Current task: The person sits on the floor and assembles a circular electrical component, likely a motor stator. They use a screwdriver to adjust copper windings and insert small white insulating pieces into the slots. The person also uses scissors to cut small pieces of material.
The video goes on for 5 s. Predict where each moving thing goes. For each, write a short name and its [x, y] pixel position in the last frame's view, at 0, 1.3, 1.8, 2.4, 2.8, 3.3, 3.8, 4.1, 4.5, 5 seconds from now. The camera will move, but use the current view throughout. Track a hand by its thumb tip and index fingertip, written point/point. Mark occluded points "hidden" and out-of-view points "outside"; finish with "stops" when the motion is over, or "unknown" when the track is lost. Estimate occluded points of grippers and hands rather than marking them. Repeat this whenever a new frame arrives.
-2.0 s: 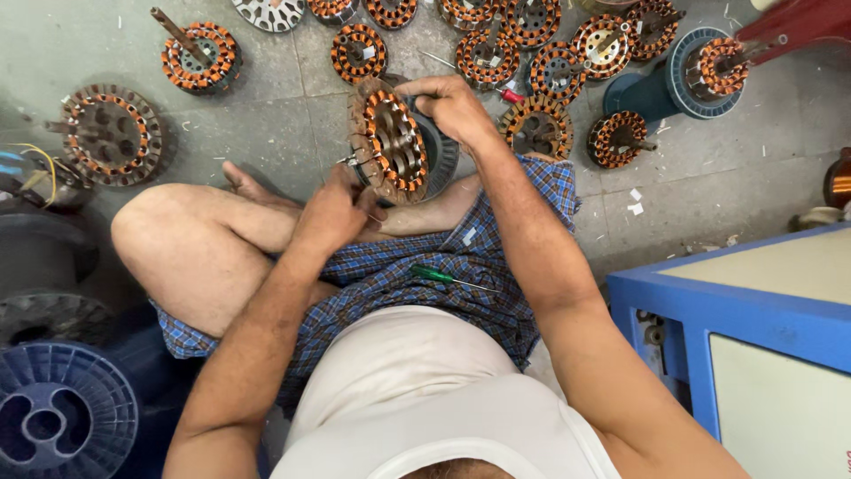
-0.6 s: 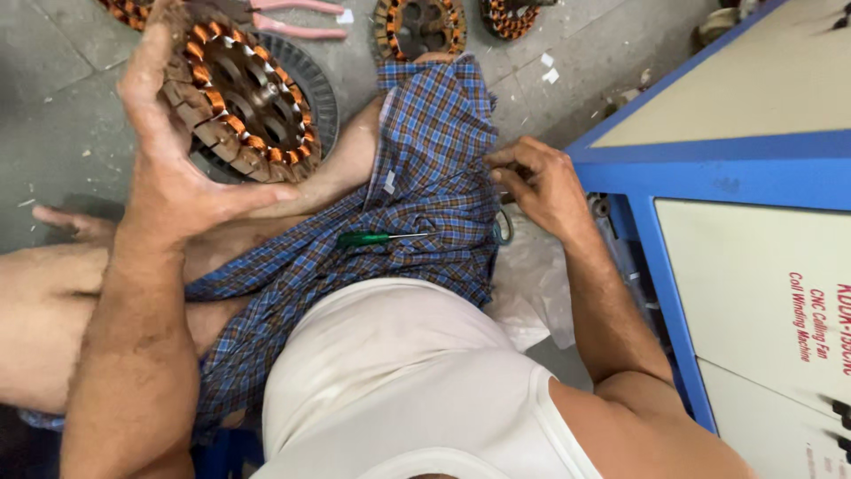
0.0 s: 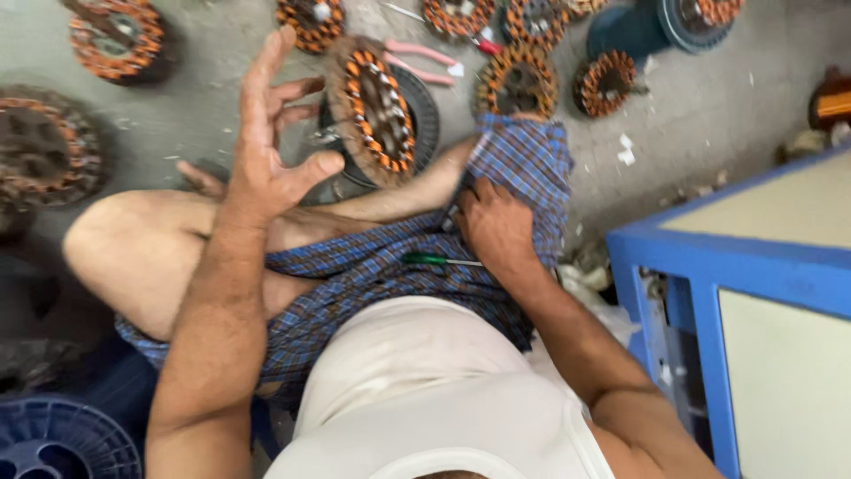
large copper-wound stator with shaft: [371, 113] [371, 113] [371, 113] [371, 113] [371, 113] [371, 113] [371, 113] [371, 113] [455, 142] [482, 133]
dark ribbed plastic spool: [386, 126] [386, 126] [386, 126] [386, 126] [386, 126] [386, 126] [386, 126] [386, 126] [450, 139] [471, 143]
small white insulating piece: hidden [476, 261] [150, 104] hidden hidden hidden hidden [197, 112] [462, 148] [506, 97]
left hand: [340, 165]/[266, 53] [465, 250]/[469, 258] [153, 134]/[147, 137] [134, 129]/[125, 130] [163, 67]/[159, 69] [157, 62]/[158, 64] [119, 130]/[128, 126] [193, 126]/[193, 132] [458, 150]/[453, 142] [498, 96]/[496, 86]
right hand: [455, 216]/[466, 206] [483, 261]/[491, 252] [580, 249]/[589, 234] [526, 280]/[545, 263] [518, 250]/[535, 238] [519, 240]/[536, 230] [552, 270]/[558, 243] [568, 215]/[584, 197] [496, 145]/[510, 124] [501, 163]/[516, 154]

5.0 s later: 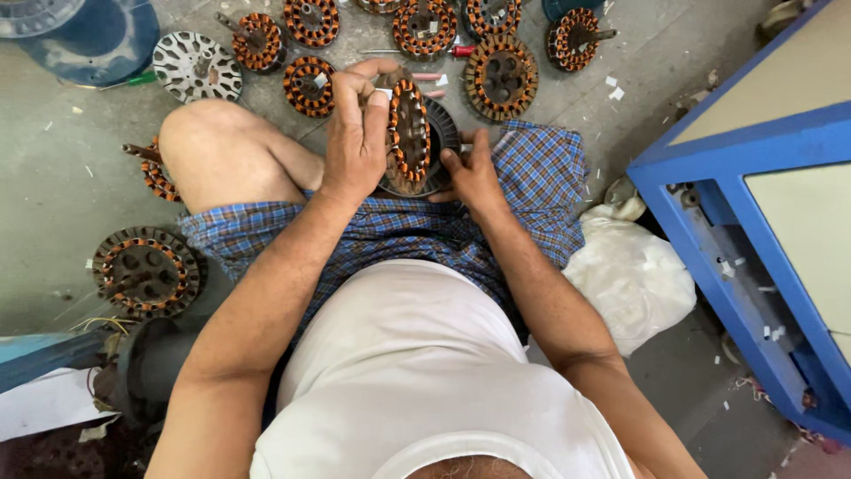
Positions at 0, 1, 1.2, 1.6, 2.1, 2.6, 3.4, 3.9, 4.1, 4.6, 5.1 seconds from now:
large copper-wound stator with shaft: [406, 132] [412, 118] [399, 127] [421, 142] stops
dark ribbed plastic spool: [415, 145] [410, 141] [411, 144] [431, 158] stops
small white insulating piece: [383, 93] [403, 74] [369, 78] [363, 100] [416, 240] [457, 276] [463, 285] [462, 280] [447, 264] [445, 241] [486, 217]
left hand: [376, 95]/[369, 88] [392, 75]/[387, 77] [365, 77]/[363, 82] [357, 103]/[353, 106] [413, 242]/[401, 223] [452, 278]/[452, 257] [460, 286]/[457, 277] [458, 285]/[458, 275] [440, 268]/[443, 261] [440, 245]/[443, 238] [484, 223]/[486, 212]
right hand: [443, 150]/[457, 137] [436, 144]/[453, 127] [438, 148]/[456, 130] [500, 200]/[508, 177] [538, 276]/[539, 263] [468, 284]/[467, 274] [467, 290]/[475, 281] [576, 235]/[584, 230] [597, 219]/[605, 211] [564, 216]/[573, 210] [591, 271]/[624, 227]

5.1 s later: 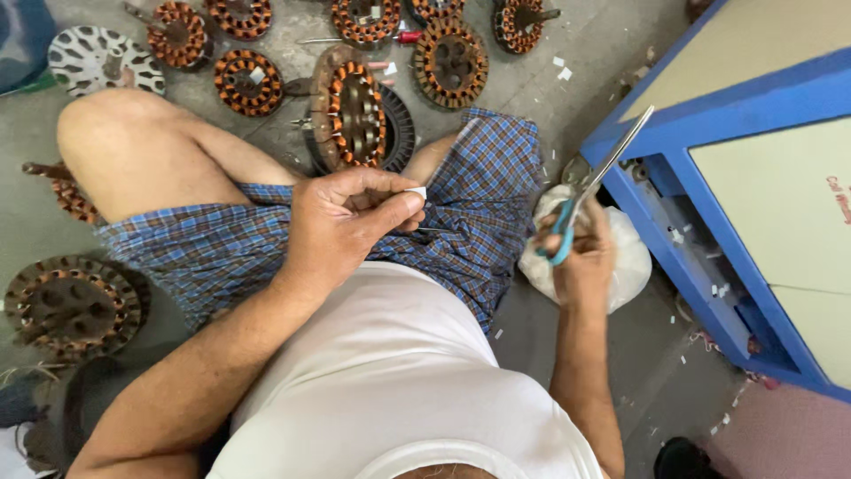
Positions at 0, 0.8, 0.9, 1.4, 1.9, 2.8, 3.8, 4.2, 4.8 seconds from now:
large copper-wound stator with shaft: [348, 117] [348, 117] [348, 117] [348, 117] [348, 117] [359, 124] [367, 131] stops
blue-handled scissors: [585, 193] [443, 233] [442, 233] [466, 222] [479, 205] hidden [487, 258] stops
small white insulating piece: [416, 193] [431, 161] [429, 162] [419, 169] [401, 221] [404, 161] [380, 137] [377, 139] [375, 143]
left hand: [414, 200]/[416, 188] [428, 170]/[429, 160] [426, 172]/[429, 160] [418, 176]/[420, 165] [394, 224]/[392, 218] [374, 195]/[348, 58] [359, 158]/[356, 54] [355, 157]/[360, 61] [358, 159]/[358, 63]
right hand: [544, 243]/[574, 196] [429, 300]/[444, 224] [428, 301]/[445, 226] [439, 278]/[471, 206] [448, 245]/[442, 201] [412, 172]/[412, 156] [390, 149]/[391, 135] [387, 151]/[387, 138] [385, 148]/[383, 133]

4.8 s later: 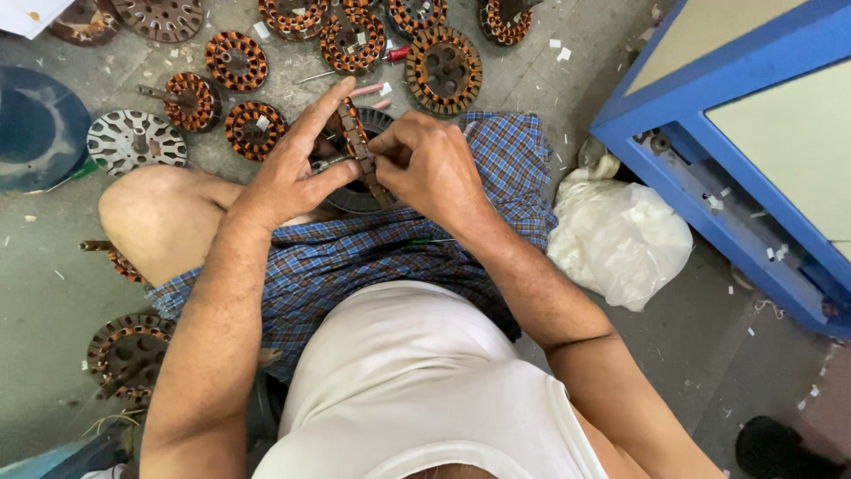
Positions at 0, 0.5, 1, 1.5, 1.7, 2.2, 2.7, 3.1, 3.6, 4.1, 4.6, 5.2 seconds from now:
large copper-wound stator with shaft: [360, 148] [360, 149] [359, 148] [356, 152] [352, 150] [351, 149] [341, 139] [338, 145] [333, 151] [346, 151] [337, 143] [347, 149]
left hand: [357, 175]/[347, 80] [361, 175]/[349, 78] [358, 175]/[349, 77] [356, 175]/[355, 86] [357, 176]/[353, 86] [356, 176]/[348, 78] [375, 198]/[343, 69] [375, 200]/[351, 72] [378, 200]/[353, 74] [357, 157]/[354, 69] [344, 151]/[327, 55] [361, 172]/[356, 89]
right hand: [382, 161]/[379, 146] [385, 155]/[382, 142] [386, 154]/[383, 142] [381, 157]/[378, 143] [380, 161]/[378, 151] [375, 158]/[374, 149] [387, 148]/[383, 139] [383, 148]/[381, 140] [379, 152]/[376, 147] [381, 146]/[382, 116] [438, 249]/[433, 232] [441, 252]/[433, 242]

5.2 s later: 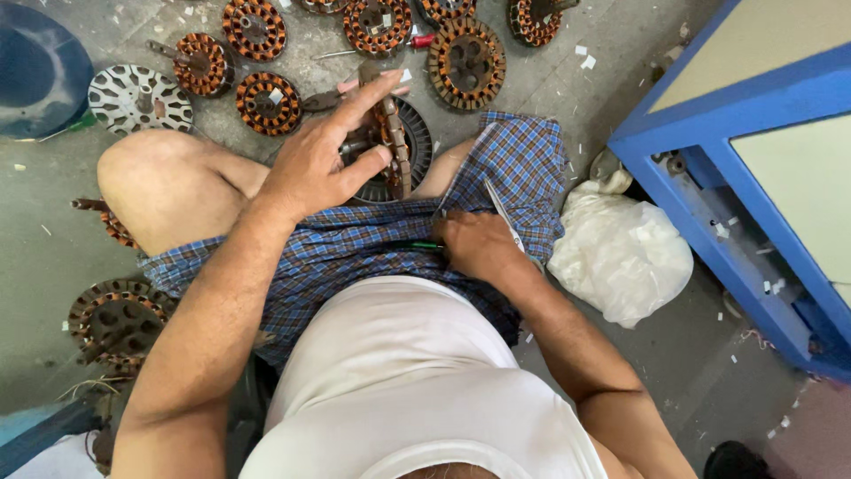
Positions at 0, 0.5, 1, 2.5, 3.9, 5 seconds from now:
large copper-wound stator with shaft: [390, 133] [398, 139] [397, 142] [370, 145] [373, 144] [381, 142]
green-handled screwdriver: [437, 246] [492, 210] [503, 192] [449, 163] [489, 129] [433, 262]
small white insulating piece: hidden [395, 166] hidden hidden hidden [380, 178]
left hand: [386, 160]/[390, 74] [398, 151]/[416, 71] [398, 161]/[412, 81] [367, 174]/[367, 106] [360, 159]/[365, 95] [381, 192]/[361, 86]
right hand: [451, 248]/[444, 237] [470, 230]/[480, 206] [479, 195]/[499, 179] [413, 168]/[448, 153] [436, 145]/[468, 114] [452, 278]/[449, 254]

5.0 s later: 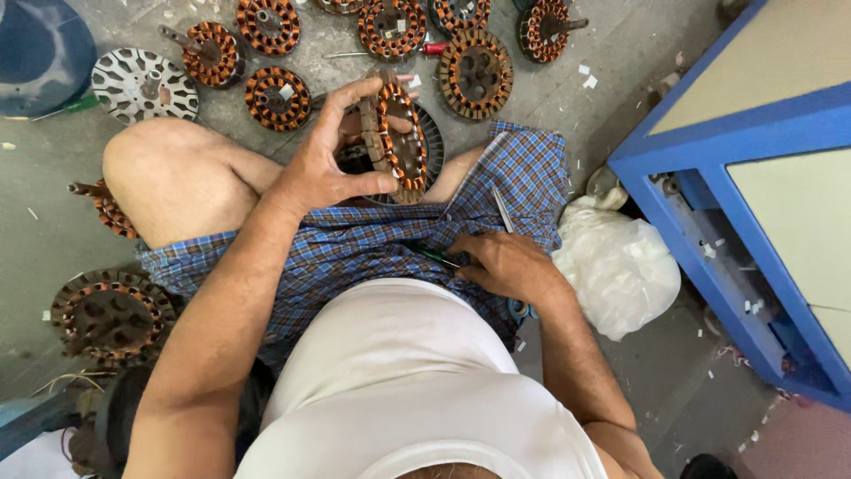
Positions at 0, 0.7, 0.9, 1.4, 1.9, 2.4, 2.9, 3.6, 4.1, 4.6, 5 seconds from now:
white plastic bag of insulating pieces: [617, 267] [617, 267] [617, 267] [617, 267] [612, 244] [621, 242] [629, 246] [608, 256] [607, 257] [627, 250] [627, 250]
left hand: [395, 187]/[378, 81] [373, 190]/[333, 101] [346, 201]/[304, 134] [287, 228]/[282, 209] [299, 227]/[282, 195] [295, 225]/[279, 195] [302, 217]/[293, 197] [322, 189]/[310, 148] [319, 191]/[304, 150] [332, 199]/[319, 158] [330, 199]/[314, 166]
right hand: [459, 275]/[456, 251] [603, 254]/[607, 244] [622, 256]/[623, 249] [604, 256]/[606, 245] [590, 244]/[582, 233] [657, 235]/[661, 236] [623, 284]/[628, 277] [608, 289]/[614, 282] [628, 286]/[629, 283] [570, 226]/[573, 216] [529, 189]/[519, 165]

